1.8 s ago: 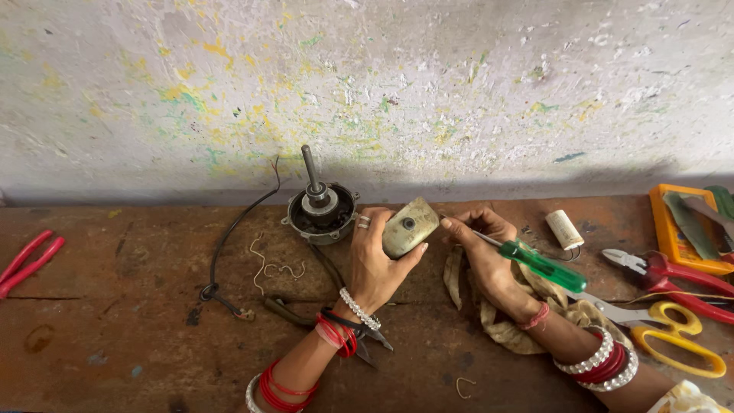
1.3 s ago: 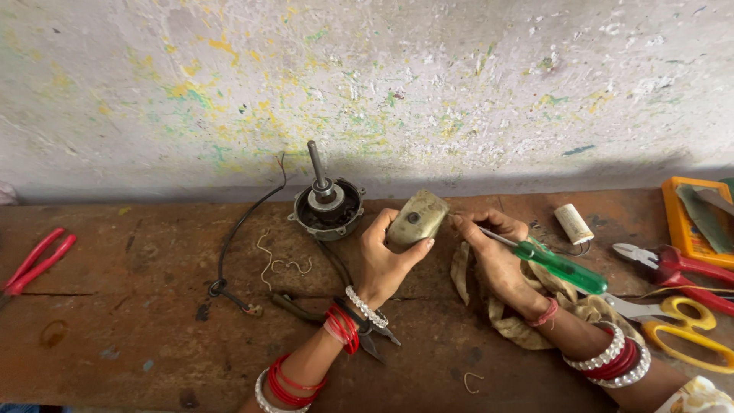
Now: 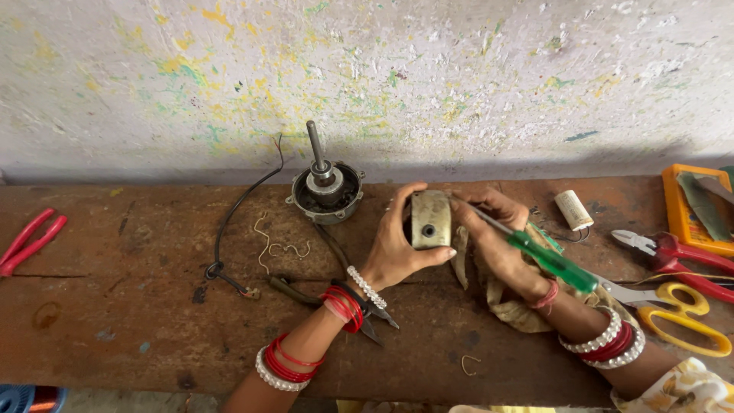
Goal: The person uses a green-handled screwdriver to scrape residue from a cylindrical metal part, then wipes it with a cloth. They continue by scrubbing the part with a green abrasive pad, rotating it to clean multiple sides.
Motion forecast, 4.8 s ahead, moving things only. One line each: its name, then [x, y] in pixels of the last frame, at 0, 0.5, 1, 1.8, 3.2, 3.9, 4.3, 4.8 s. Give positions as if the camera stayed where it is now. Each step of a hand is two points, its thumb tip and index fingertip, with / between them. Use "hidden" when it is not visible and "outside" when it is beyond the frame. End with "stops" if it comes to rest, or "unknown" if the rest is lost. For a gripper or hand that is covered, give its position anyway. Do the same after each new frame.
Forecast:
cylindrical metal motor cover: [429, 219] [445, 207] [450, 219] [443, 219] stops
green-handled screwdriver: [529, 245] [552, 221] [563, 228] [543, 268] [538, 260] [539, 259] [544, 248] [540, 273]
left hand: [449, 257]/[425, 188] [465, 242]/[443, 173] [459, 259]/[449, 171] [462, 253]/[454, 183] stops
right hand: [458, 203]/[456, 199] [475, 190]/[473, 179] [481, 198]/[480, 193] [464, 228]/[461, 218] [450, 220]/[451, 215] [453, 222]/[453, 213] [462, 210]/[462, 210] [455, 223]/[460, 222]

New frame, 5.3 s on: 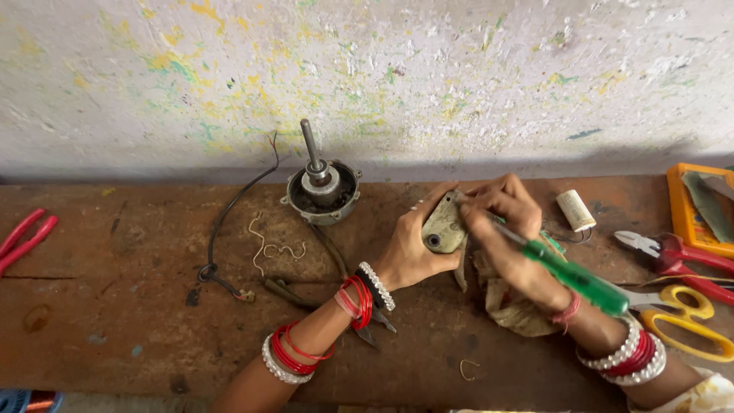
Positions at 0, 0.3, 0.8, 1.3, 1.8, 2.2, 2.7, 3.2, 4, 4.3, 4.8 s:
cylindrical metal motor cover: [444, 225] [440, 223] [438, 216] [439, 214] [435, 212] [435, 215] [439, 216] [439, 214] [446, 218] [456, 220] [453, 218]
green-handled screwdriver: [548, 259] [546, 262] [560, 233] [553, 231] [568, 168] [557, 178] [557, 172] [558, 170] [571, 165] [571, 157] [572, 155]
left hand: [463, 252]/[452, 180] [461, 258]/[453, 182] [454, 249]/[447, 178] [454, 248]/[446, 178] [444, 242]/[438, 193] [439, 247]/[438, 197] [455, 244]/[446, 184] [452, 240]/[445, 183] [460, 242]/[453, 184] [470, 244]/[462, 186] [468, 244]/[460, 183]
right hand: [461, 214]/[463, 217] [457, 215]/[458, 216] [477, 195]/[475, 198] [477, 198]/[475, 190] [508, 177]/[492, 186] [486, 191]/[484, 189] [486, 192]/[488, 186] [485, 189]/[488, 184] [483, 199]/[493, 193] [490, 195]/[501, 189] [485, 189]/[498, 184]

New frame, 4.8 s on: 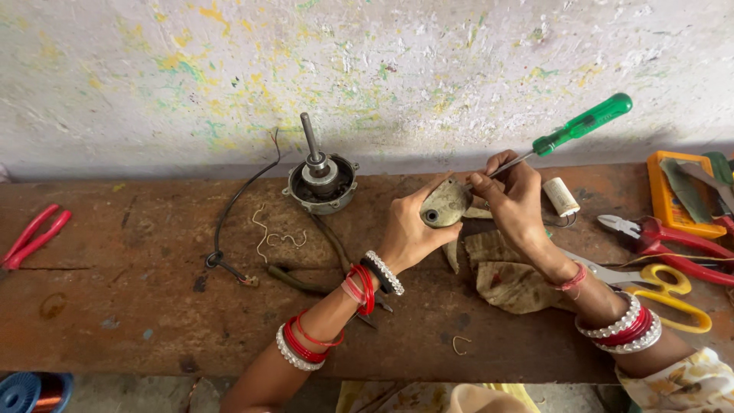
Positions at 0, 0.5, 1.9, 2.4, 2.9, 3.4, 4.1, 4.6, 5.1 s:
green-handled screwdriver: [552, 141] [547, 152] [552, 141] [553, 150] [546, 147] [547, 156] [548, 165] [552, 154] [557, 151]
left hand: [459, 226]/[451, 170] [455, 232]/[416, 141] [455, 227]/[446, 175] stops
right hand: [474, 176]/[486, 171] [473, 181]/[480, 173] [476, 179]/[487, 173] [475, 182]/[482, 177] [468, 189]/[477, 184] [461, 196]/[472, 191] [458, 198]/[471, 195] [463, 195]/[471, 192] [463, 189]/[473, 185]

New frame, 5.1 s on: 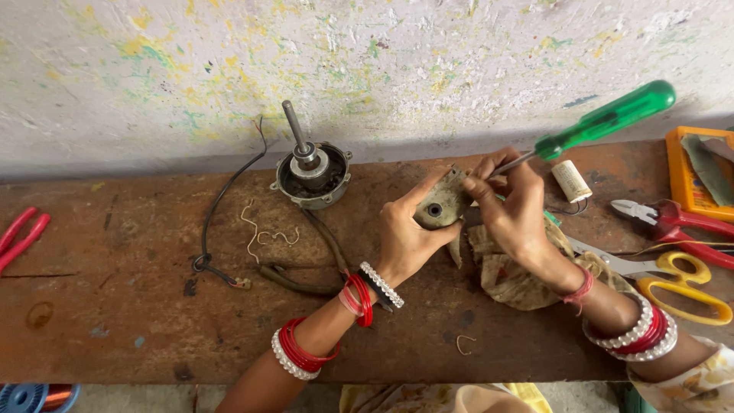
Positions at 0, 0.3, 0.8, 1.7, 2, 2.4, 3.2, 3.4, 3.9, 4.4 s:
green-handled screwdriver: [573, 138] [576, 132] [579, 134] [540, 169] [576, 141] [573, 131] [565, 144] [576, 135] [580, 129] [573, 133]
right hand: [465, 182]/[477, 177] [468, 180]/[479, 174] [471, 175]/[485, 170] [455, 202]/[466, 196] [472, 174]/[484, 171] [473, 179]/[483, 174] [467, 184]/[474, 183] [473, 180]/[482, 176] [479, 172]/[491, 166] [472, 177]/[484, 170]

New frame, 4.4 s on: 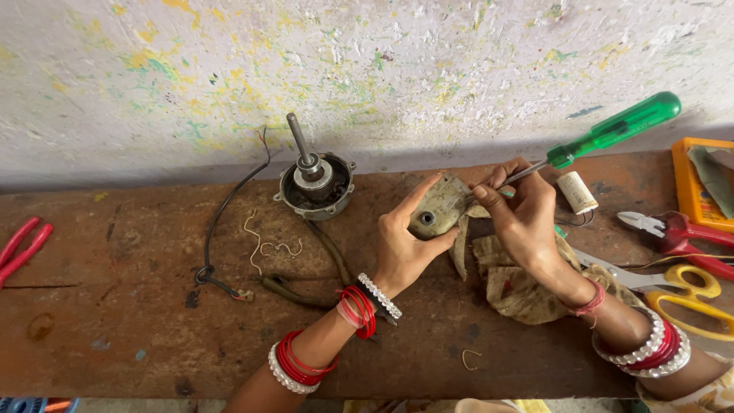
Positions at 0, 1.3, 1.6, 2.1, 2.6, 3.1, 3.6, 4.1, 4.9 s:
green-handled screwdriver: [579, 148] [571, 164] [565, 160] [576, 155] [580, 148] [568, 166] [580, 167] [578, 167] [558, 179]
left hand: [455, 231]/[438, 174] [457, 233]/[442, 177] [456, 233]/[440, 177] [455, 231]/[440, 173] [457, 234]/[440, 176] [457, 232]/[442, 174] [457, 232]/[439, 173] [460, 238]/[440, 172] [447, 229]/[423, 167]
right hand: [477, 190]/[489, 184] [475, 199]/[487, 194] [471, 198]/[479, 196] [474, 195]/[486, 187] [477, 194]/[489, 187] [466, 204]/[478, 200] [475, 196]/[481, 194] [477, 190]/[491, 182] [466, 202]/[475, 201]

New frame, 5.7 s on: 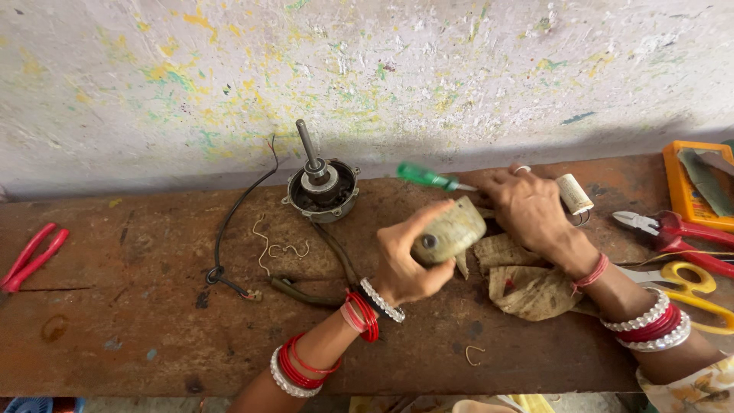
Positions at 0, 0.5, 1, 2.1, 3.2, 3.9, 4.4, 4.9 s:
cylindrical metal motor cover: [448, 232] [443, 225] [417, 193] [453, 199] [445, 198] [441, 193] [436, 190] [435, 193]
green-handled screwdriver: [445, 184] [481, 241] [481, 241] [481, 241] [481, 241] [481, 241] [479, 251] [478, 260]
dirty beige cloth: [528, 285] [528, 285] [556, 290] [506, 250] [543, 264] [534, 191] stops
left hand: [450, 258]/[448, 203] [444, 249]/[438, 194] [433, 212]/[405, 164] [461, 231]/[451, 199] [452, 228]/[435, 187] [447, 217]/[427, 180] [439, 213]/[419, 181] [428, 217]/[409, 169]
right hand: [506, 187]/[492, 182] [492, 201]/[488, 196] [515, 251]/[501, 247] [469, 151]/[458, 154] [521, 157]/[518, 153] [459, 241]/[458, 229] [455, 254]/[440, 231] [459, 252]/[468, 244]

